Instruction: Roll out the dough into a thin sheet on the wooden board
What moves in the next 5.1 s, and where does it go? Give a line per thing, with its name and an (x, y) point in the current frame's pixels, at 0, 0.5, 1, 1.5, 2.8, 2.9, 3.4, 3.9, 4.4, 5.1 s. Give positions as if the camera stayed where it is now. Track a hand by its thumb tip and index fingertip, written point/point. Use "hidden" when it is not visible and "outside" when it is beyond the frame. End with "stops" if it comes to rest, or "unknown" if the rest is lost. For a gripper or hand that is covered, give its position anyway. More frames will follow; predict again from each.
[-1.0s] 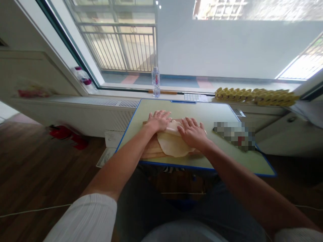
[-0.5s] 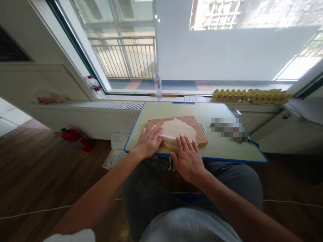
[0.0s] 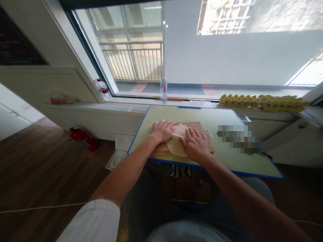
wooden rolling pin: (178, 135) (174, 143) (175, 136) (177, 144) (168, 132) (169, 135) (168, 135) (172, 139) (163, 134) (174, 139)
left hand: (174, 127)/(174, 123) (167, 142)/(167, 133) (172, 129)/(171, 125) (170, 145)/(167, 135) (166, 130)/(164, 125) (168, 136)/(167, 130) (166, 136)/(164, 130) (174, 146)/(170, 136) (161, 134)/(161, 131) (179, 152)/(174, 139)
right hand: (181, 137)/(186, 129) (176, 157)/(182, 142) (180, 135)/(185, 127) (179, 152)/(184, 138) (169, 122)/(174, 117) (172, 126)/(176, 119) (166, 123)/(168, 117) (170, 127)/(172, 119) (158, 120)/(160, 114) (170, 128)/(172, 120)

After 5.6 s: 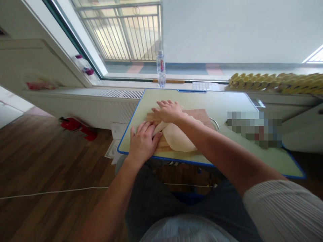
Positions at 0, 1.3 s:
wooden rolling pin: (160, 126) (185, 117)
left hand: (161, 132)/(158, 125) (182, 106)/(181, 103)
right hand: (153, 109)/(157, 103) (194, 108)/(193, 103)

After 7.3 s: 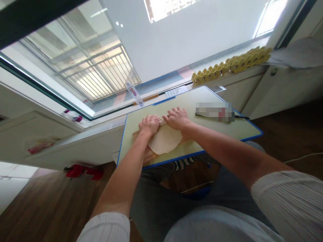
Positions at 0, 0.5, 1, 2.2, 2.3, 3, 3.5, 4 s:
wooden rolling pin: (163, 122) (161, 121) (163, 121) (164, 126) (164, 130) (169, 126) (188, 121) (197, 121)

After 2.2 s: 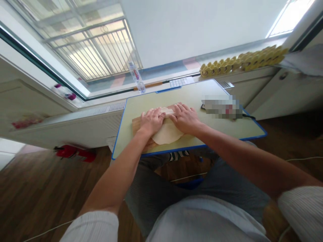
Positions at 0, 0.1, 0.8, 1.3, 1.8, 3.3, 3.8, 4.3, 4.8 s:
wooden rolling pin: (167, 115) (167, 119) (172, 116) (194, 113) (202, 114) stops
sheet of dough: (167, 128) (166, 127) (166, 129) (165, 124) (165, 122) (156, 132) (158, 129) stops
left hand: (164, 113)/(161, 109) (164, 122)/(160, 114) (168, 117)/(167, 109) (185, 134)/(183, 120) (181, 134)/(180, 132) (157, 148)/(159, 146) (155, 144)/(155, 138) (161, 144)/(161, 137) (169, 146)/(166, 137)
right hand: (170, 114)/(174, 107) (171, 124)/(176, 112) (175, 118)/(175, 114) (198, 117)/(201, 117) (204, 119)/(207, 117) (151, 119)/(147, 118) (158, 120)/(154, 111) (155, 124)/(153, 114) (155, 123)/(155, 112)

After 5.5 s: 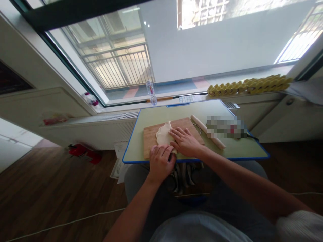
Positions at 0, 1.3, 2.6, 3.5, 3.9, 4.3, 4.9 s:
sheet of dough: (166, 136) (171, 129) (177, 111) (167, 117) stops
wooden cutting board with metal handle: (172, 138) (172, 138) (172, 138) (171, 137) (166, 134) (172, 136) (177, 137)
left hand: (173, 153)/(174, 148) (163, 146)/(163, 143) (172, 128)/(174, 128) (155, 131)/(153, 125) (147, 132)/(145, 131) (158, 149)/(155, 150) (163, 142)/(161, 134)
right hand: (171, 142)/(168, 132) (177, 147)/(173, 147) (178, 106)/(179, 112) (192, 142)/(195, 134) (188, 132)/(186, 125) (184, 127)/(180, 127) (208, 136)/(210, 133)

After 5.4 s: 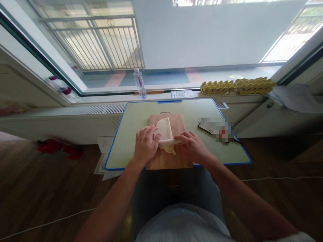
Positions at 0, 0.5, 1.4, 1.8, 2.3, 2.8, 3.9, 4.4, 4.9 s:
wooden rolling pin: (169, 142) (169, 141) (171, 151) (169, 141) (168, 142) (170, 147) (171, 136) (176, 132) (170, 135)
left hand: (158, 134)/(158, 128) (161, 137)/(162, 129) (165, 158)/(163, 145) (164, 133)/(163, 126) (164, 136)/(162, 128) (161, 145)/(162, 134) (169, 124)/(169, 117) (175, 116)/(173, 111) (165, 128)/(165, 120)
right hand: (179, 144)/(174, 139) (176, 138)/(177, 131) (182, 163)/(184, 146) (177, 139)/(178, 132) (175, 138)/(176, 131) (178, 149)/(179, 140) (178, 136)/(180, 128) (183, 126)/(186, 120) (176, 137)/(179, 130)

